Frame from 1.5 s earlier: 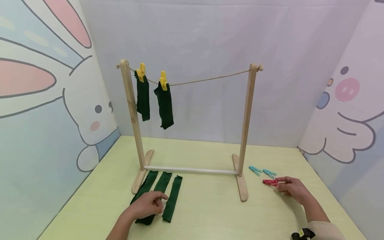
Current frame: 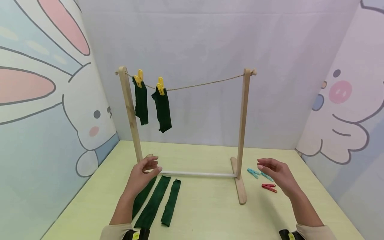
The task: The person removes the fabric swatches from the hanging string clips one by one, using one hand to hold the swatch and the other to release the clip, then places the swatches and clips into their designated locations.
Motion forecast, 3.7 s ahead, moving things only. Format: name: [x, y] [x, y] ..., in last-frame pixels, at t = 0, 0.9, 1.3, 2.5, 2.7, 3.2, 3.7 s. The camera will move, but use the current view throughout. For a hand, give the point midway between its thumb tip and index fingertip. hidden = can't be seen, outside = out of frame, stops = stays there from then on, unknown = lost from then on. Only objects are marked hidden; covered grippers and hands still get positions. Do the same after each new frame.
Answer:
left hand: [158, 165] [155, 136] [157, 130] stops
right hand: [261, 166] [234, 143] [225, 133] [188, 94] [178, 87] [160, 80] [156, 84]

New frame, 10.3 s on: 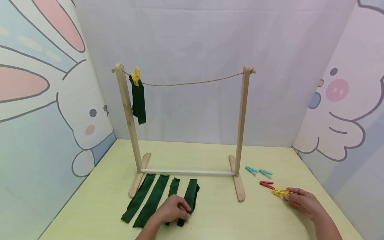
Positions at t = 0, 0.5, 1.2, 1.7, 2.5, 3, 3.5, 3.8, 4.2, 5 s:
left hand: [189, 218] [193, 220] [191, 202] [170, 172] [149, 149] [144, 136] [143, 129] [144, 122] [144, 117] [135, 125]
right hand: [288, 195] [288, 198] [286, 191] [272, 176] [260, 160] [247, 154] [233, 142] [226, 134] [216, 123] [183, 98]

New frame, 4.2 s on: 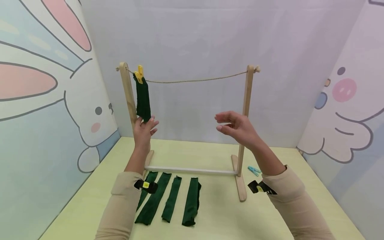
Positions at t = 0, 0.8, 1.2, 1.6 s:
left hand: [148, 115] [138, 123] stops
right hand: [219, 122] [186, 96] [165, 77] [149, 67]

